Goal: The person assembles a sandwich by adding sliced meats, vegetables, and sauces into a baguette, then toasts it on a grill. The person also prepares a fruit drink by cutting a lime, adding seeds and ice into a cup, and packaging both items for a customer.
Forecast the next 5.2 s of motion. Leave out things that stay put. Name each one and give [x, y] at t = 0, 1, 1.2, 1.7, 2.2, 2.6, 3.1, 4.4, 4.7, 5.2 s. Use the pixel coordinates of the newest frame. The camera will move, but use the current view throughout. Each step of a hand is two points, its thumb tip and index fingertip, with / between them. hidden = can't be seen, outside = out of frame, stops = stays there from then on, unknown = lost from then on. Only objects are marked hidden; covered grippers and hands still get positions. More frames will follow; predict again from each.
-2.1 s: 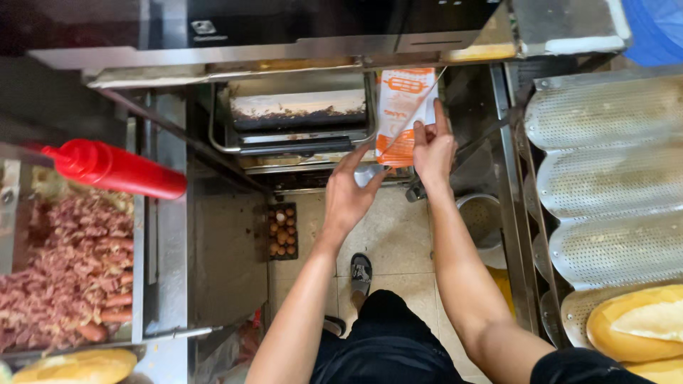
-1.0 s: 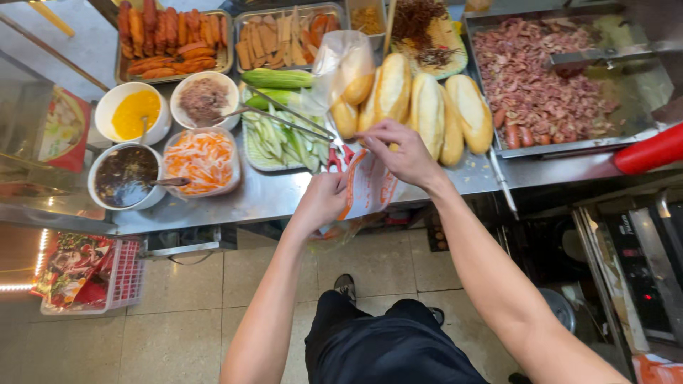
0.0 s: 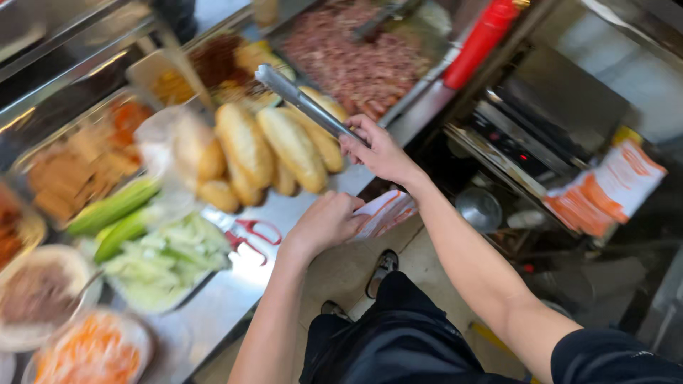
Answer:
white and orange paper sandwich bag: [384, 213] [487, 131] [530, 87] [547, 72] [474, 137] [458, 147] [346, 9] [293, 48] [286, 83] [299, 96]
metal tongs: [309, 106] [533, 157] [533, 134] [533, 119] [531, 232] [536, 174] [437, 110] [382, 81] [362, 99] [376, 65]
sandwich press lid with handle: [563, 107] [567, 99] [599, 79] [578, 92] [559, 104] [541, 113] [528, 100] stops
toasted baguette sandwich: hidden hidden [561, 92] [554, 96] [540, 184] [531, 123] [385, 76] [345, 59] [316, 89] [334, 125]
left hand: [367, 218]/[365, 213] [495, 115]/[495, 111] [534, 73]/[531, 67] [557, 44]/[553, 39] [479, 121]/[475, 115] [473, 140]/[475, 132] [357, 30]/[351, 26] [327, 78]/[313, 73] [328, 109]/[317, 109] [256, 115]/[246, 120]
right hand: [347, 142]/[345, 131] [527, 180]/[518, 180] [523, 158]/[515, 159] [520, 137]/[516, 137] [541, 259]/[532, 253] [555, 205]/[544, 201] [479, 126]/[462, 117] [401, 89]/[397, 80] [373, 101]/[367, 100] [400, 79]/[398, 71]

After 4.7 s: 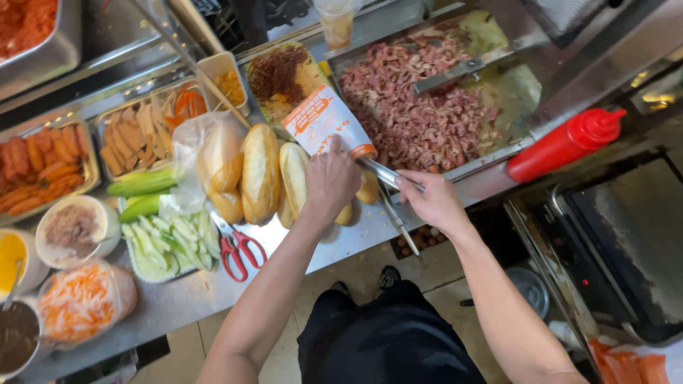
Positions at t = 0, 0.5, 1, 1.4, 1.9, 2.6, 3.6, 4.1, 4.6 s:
white and orange paper sandwich bag: [326, 126] [334, 142] stops
metal tongs: [388, 175] [434, 131] [419, 137] stops
toasted baguette sandwich: [344, 149] [354, 186] stops
clear plastic carrier bag: [205, 155] [205, 155] [199, 165] [169, 266] [206, 237] [242, 237] [259, 165] [283, 163] [232, 165]
left hand: [353, 169]/[344, 164] [273, 159]/[264, 160] [181, 181]/[178, 176] [46, 274]/[62, 238] [199, 254]/[212, 239] [232, 218]/[236, 214] [247, 180]/[194, 147] [209, 155]/[207, 148] [179, 161]/[191, 166]
right hand: [399, 181]/[397, 174] [453, 156]/[457, 144] [333, 163]/[331, 142] [157, 238]/[173, 236] [185, 226]/[194, 207] [238, 234]/[245, 217] [267, 145]/[260, 133] [289, 137]/[275, 116] [353, 155]/[383, 138]

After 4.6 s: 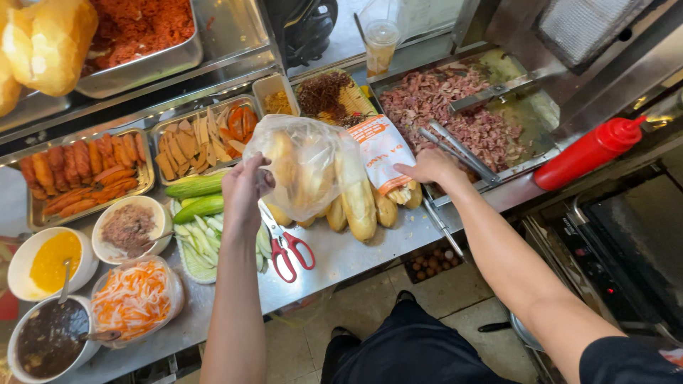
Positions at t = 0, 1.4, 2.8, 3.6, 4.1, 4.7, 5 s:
white and orange paper sandwich bag: [379, 153] [328, 155] [372, 106] [371, 103] [298, 6] [310, 63] [308, 58]
clear plastic carrier bag: [299, 165] [310, 148] [366, 73] [372, 59] outside [310, 38] [307, 38]
plastic drink cup with straw in a clear sleeve: [380, 46] [380, 46] [378, 32] [381, 29] hidden hidden hidden
left hand: [258, 157]/[266, 163] [292, 160]/[267, 115] [380, 18]/[376, 33] outside [343, 11]/[337, 8] [331, 44]/[328, 38] [337, 51]/[333, 35]
right hand: [395, 166]/[420, 154] [323, 186]/[324, 170] outside outside outside outside outside/[315, 2]

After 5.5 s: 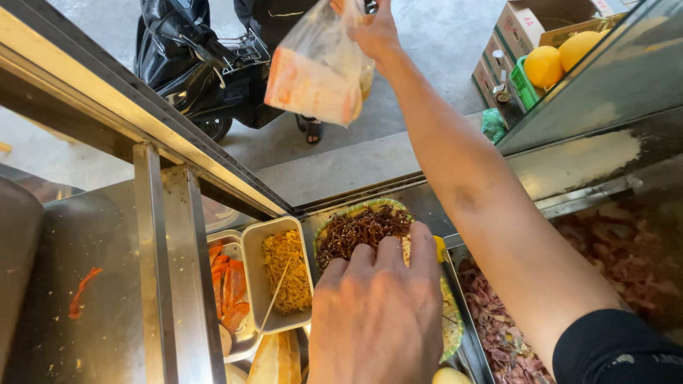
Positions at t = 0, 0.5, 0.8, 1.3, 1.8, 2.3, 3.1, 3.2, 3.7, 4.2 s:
metal tongs: outside outside outside outside outside outside [566, 370] [560, 348] [582, 383] outside
left hand: [415, 292]/[407, 231] [451, 327]/[441, 284] outside unknown
right hand: [353, 33]/outside [389, 139]/[377, 120] outside/[420, 359] outside outside outside outside outside outside outside

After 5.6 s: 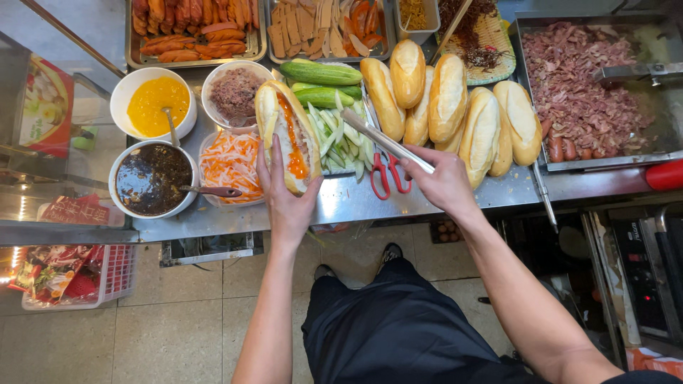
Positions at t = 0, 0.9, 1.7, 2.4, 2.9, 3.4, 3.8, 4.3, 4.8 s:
metal tongs: [386, 141] [375, 156] [376, 147] [356, 47] [356, 34] [355, 33] [357, 41] [376, 14] [373, 10]
split baguette with orange sauce: [287, 137] [267, 145] [267, 134] [263, 73] [267, 55] [266, 58] [286, 62] [283, 53] [293, 44]
pale green cucumber strips: hidden [271, 140] [270, 131] [271, 75] [277, 68] [273, 73] [293, 83] [293, 70] [306, 67]
pale pork roll slice: hidden hidden hidden hidden hidden [305, 7] [285, 43] [281, 32] [290, 23]
orange-edged meat slice: hidden hidden hidden hidden hidden hidden hidden [348, 1] [293, 48]
left hand: [321, 180]/[272, 136] [309, 187]/[245, 144] [306, 179]/[245, 132] [306, 115]/[239, 68] [299, 102]/[245, 47] [294, 106]/[244, 48] [308, 111]/[257, 47] [312, 99]/[256, 39] [321, 90]/[263, 31]
right hand: [402, 161]/[405, 145] [389, 175]/[392, 159] [387, 165]/[395, 148] [369, 64]/[372, 49] [370, 49]/[371, 33] [377, 57]/[378, 39] [376, 63]/[383, 46] [389, 35]/[394, 21] [379, 25]/[387, 16]

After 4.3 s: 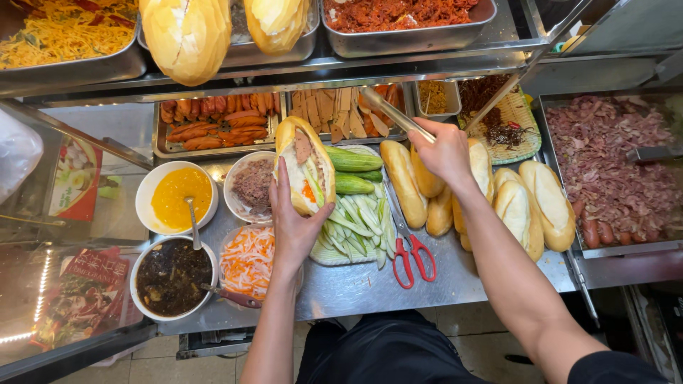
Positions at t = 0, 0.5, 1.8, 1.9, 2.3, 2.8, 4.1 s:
metal tongs: [397, 114] [392, 104] [255, 123] [259, 120] [266, 128] [284, 226] [653, 198]
split baguette with orange sauce: [304, 165] [314, 155] [178, 218] [176, 219] [185, 211] [227, 195] [618, 222]
pale green cucumber strips: [314, 181] [327, 176] [203, 234] [201, 234] [206, 226] hidden [620, 246]
pale pork roll slice: [302, 146] [311, 136] [161, 199] [160, 199] [171, 191] hidden hidden
orange-edged meat slice: [368, 101] [314, 158] [176, 218] [174, 218] [182, 210] hidden hidden
left hand: [333, 206]/[277, 156] [342, 195]/[284, 146] [231, 244]/[138, 226] [229, 246]/[138, 226] [234, 241]/[148, 214] [284, 229]/[198, 203] [625, 271]/[584, 209]
right hand: [411, 135]/[415, 118] [399, 119]/[406, 108] [280, 131]/[274, 111] [281, 127]/[275, 110] [286, 141]/[284, 125] [303, 252]/[313, 227] [665, 223]/[671, 204]

